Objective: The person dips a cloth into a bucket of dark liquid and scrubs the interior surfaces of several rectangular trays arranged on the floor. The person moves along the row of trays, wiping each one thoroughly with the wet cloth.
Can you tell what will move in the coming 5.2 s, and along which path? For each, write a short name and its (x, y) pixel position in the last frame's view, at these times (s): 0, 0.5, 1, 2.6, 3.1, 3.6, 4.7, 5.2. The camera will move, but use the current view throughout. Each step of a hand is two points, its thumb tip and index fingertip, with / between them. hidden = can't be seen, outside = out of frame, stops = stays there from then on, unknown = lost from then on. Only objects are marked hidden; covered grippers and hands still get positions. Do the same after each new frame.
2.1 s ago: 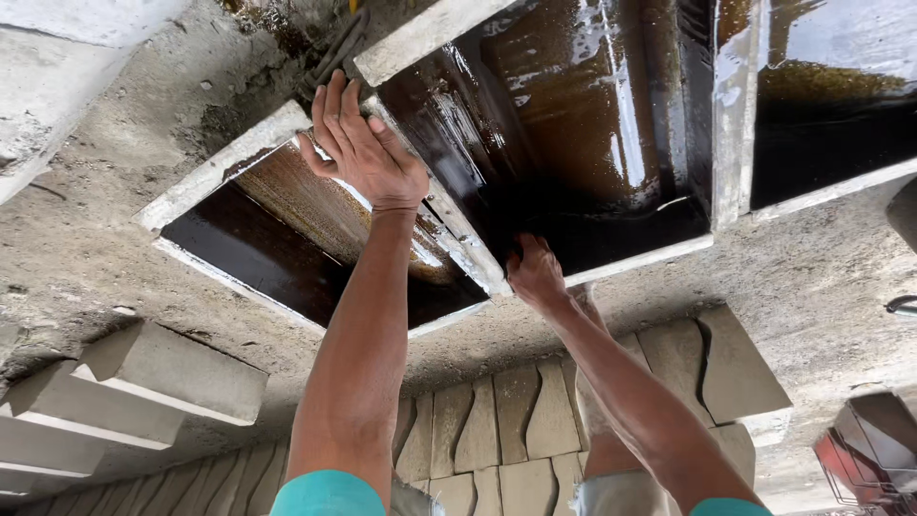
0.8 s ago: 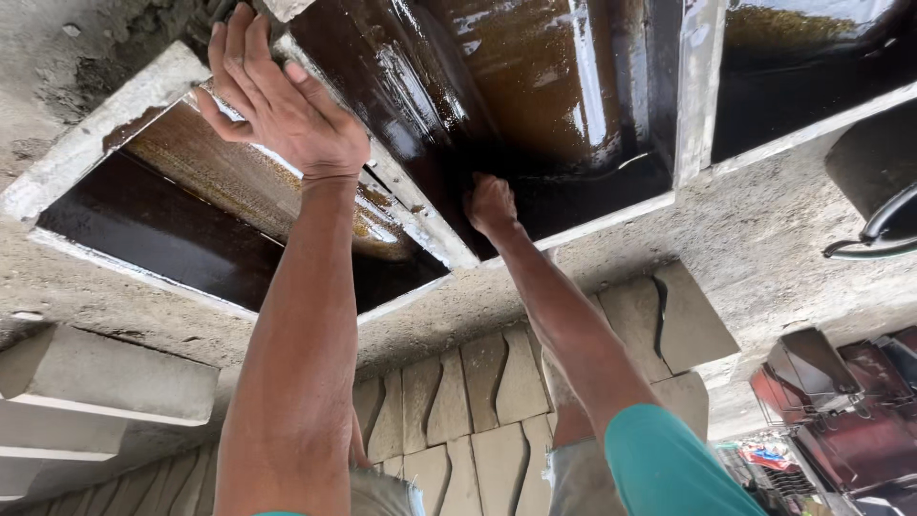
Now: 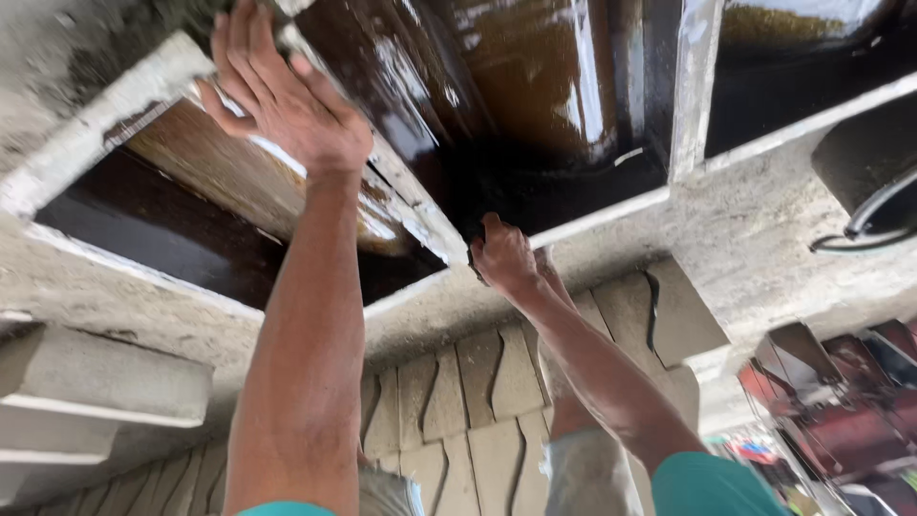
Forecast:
dark wet cloth: (480, 247) (356, 30) (400, 62) outside outside outside outside outside
left hand: (293, 69)/(272, 15) (290, 68)/(275, 30) (290, 69)/(274, 35) (296, 58)/(280, 27) (278, 49)/(267, 24) (297, 53)/(281, 22) (306, 54)/(272, 1) (490, 240)/(427, 228)
right hand: (483, 240)/(484, 234) (361, 53)/(358, 20) (399, 95)/(393, 93) outside (561, 7)/outside outside outside outside

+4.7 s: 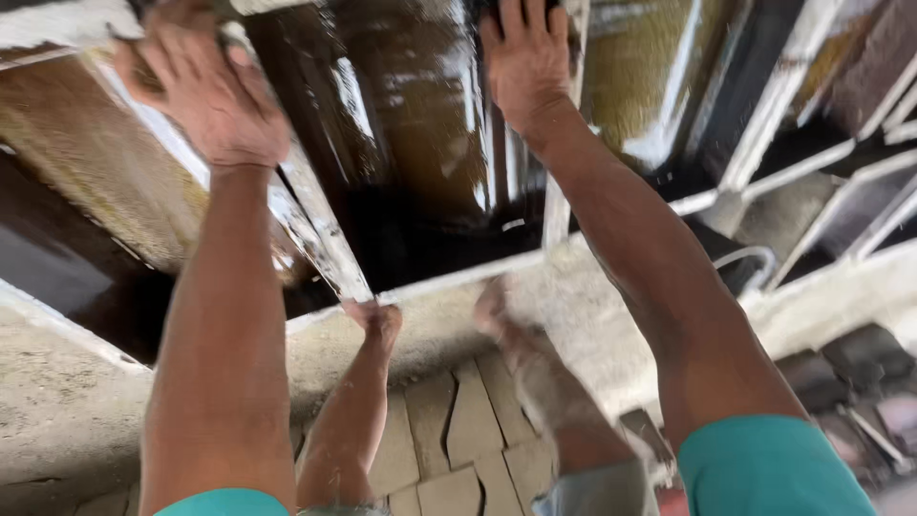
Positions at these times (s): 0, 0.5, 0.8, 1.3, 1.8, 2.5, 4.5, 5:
dark wet cloth: (502, 20) outside (535, 102) (517, 137) (528, 195) (400, 268) hidden (382, 50)
left hand: (228, 41)/outside (380, 258)/(319, 237) (460, 322)/(448, 312) (440, 304)/(439, 287) (409, 305)/(408, 292) (363, 320)/(382, 295) (389, 305)/(386, 297) (386, 309)/(382, 300)
right hand: (502, 57)/(503, 38) (573, 103)/(572, 77) (540, 184)/(543, 158) (540, 194)/(542, 183) (538, 237)/(537, 236) (421, 277)/(405, 270) unknown

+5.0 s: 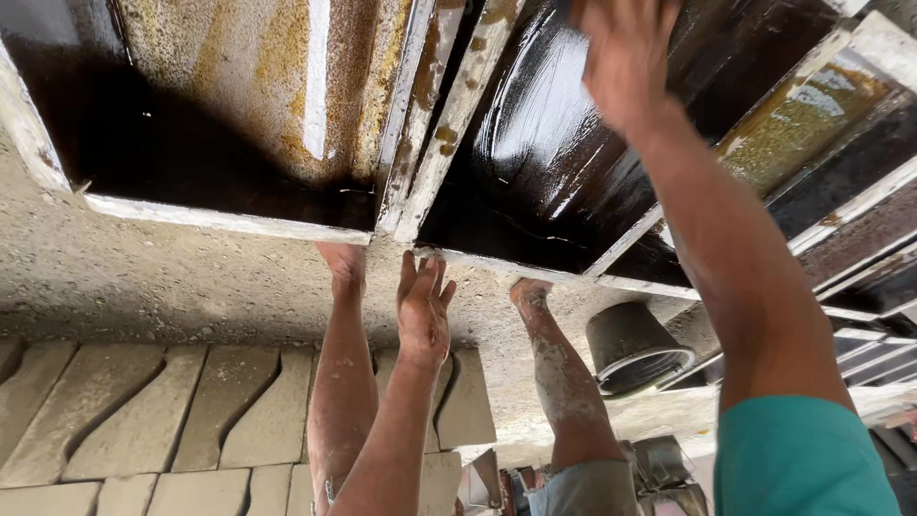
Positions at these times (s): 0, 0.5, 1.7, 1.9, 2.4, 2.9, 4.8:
dark wet cloth: (576, 14) (554, 182) hidden hidden (570, 220) (515, 172) (645, 151)
right hand: (590, 73)/(588, 19) (540, 246)/(524, 238) (568, 21)/(562, 48) (690, 82)/(680, 15) (542, 237)/(580, 227) (498, 210)/(490, 208) (634, 190)/(632, 151)

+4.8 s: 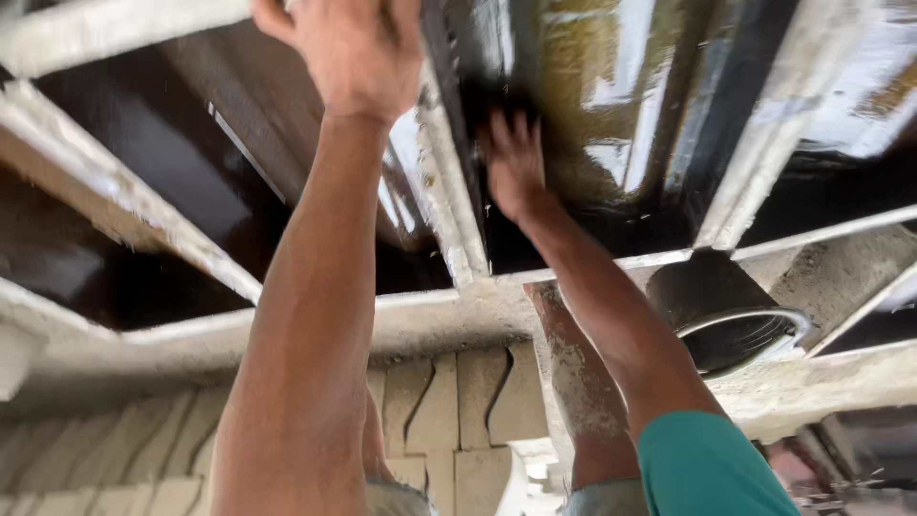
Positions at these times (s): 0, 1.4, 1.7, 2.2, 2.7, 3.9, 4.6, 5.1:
dark wet cloth: (504, 123) (435, 16) (432, 11) (476, 172) (479, 202) (651, 223) (515, 186) (658, 207)
right hand: (516, 168)/(485, 134) (449, 7)/(455, 21) (441, 8)/outside (480, 187)/(467, 194) (468, 216)/(459, 216) (630, 248)/(625, 230) (503, 222)/(491, 212) (646, 235)/(651, 243)

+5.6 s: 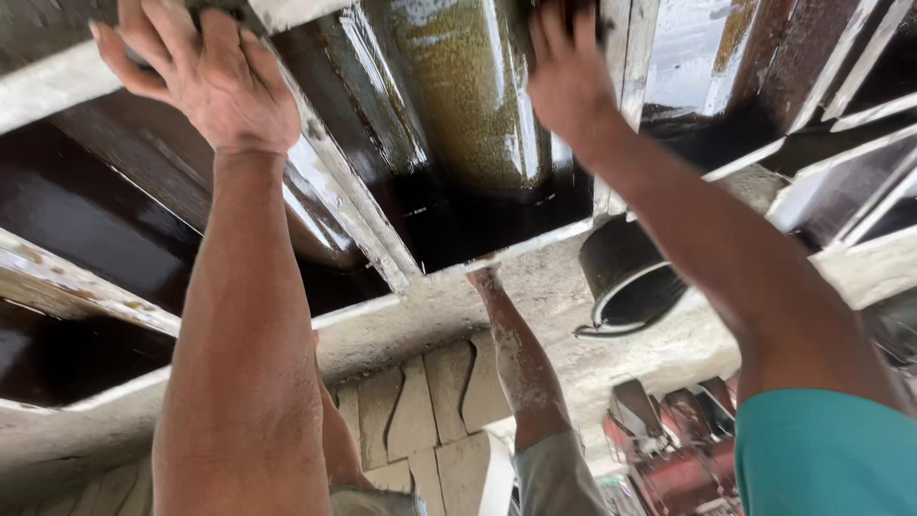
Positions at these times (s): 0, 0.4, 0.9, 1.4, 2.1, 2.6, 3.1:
dark wet cloth: (545, 23) outside (571, 47) (562, 179) (476, 34) (489, 142) hidden
left hand: (232, 32)/(237, 8) (239, 18)/outside unknown
right hand: (583, 122)/(576, 94) (578, 2)/outside (580, 142)/(590, 115) (569, 202)/(557, 195) (526, 72)/(482, 68) (544, 154)/(502, 158) unknown

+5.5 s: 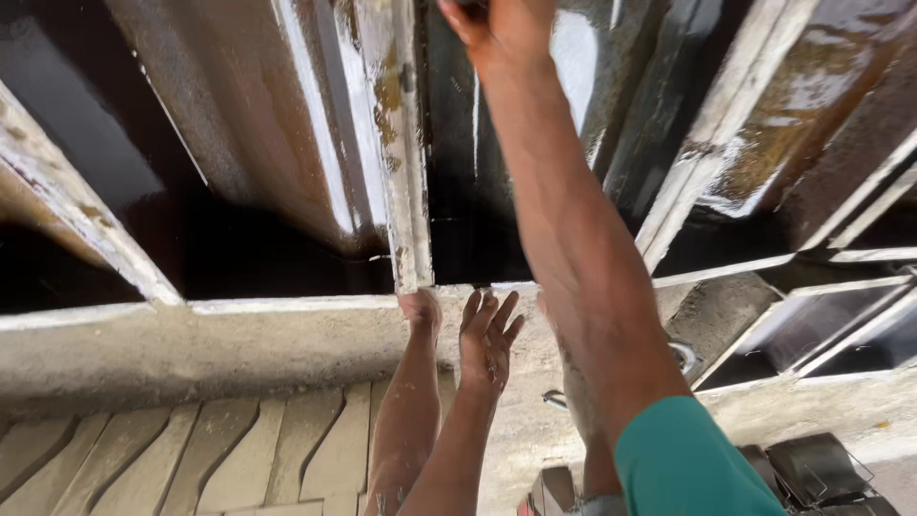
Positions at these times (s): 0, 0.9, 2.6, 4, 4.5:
dark wet cloth: (470, 9) (616, 25) hidden (626, 196) (641, 60)
left hand: (496, 309)/(489, 301) (497, 317)/(488, 314) (488, 329)/(476, 303) (652, 35)/(682, 35) unknown
right hand: outside outside/(671, 13) (547, 70)/(511, 64) (627, 231)/(605, 216) (652, 96)/(645, 56)

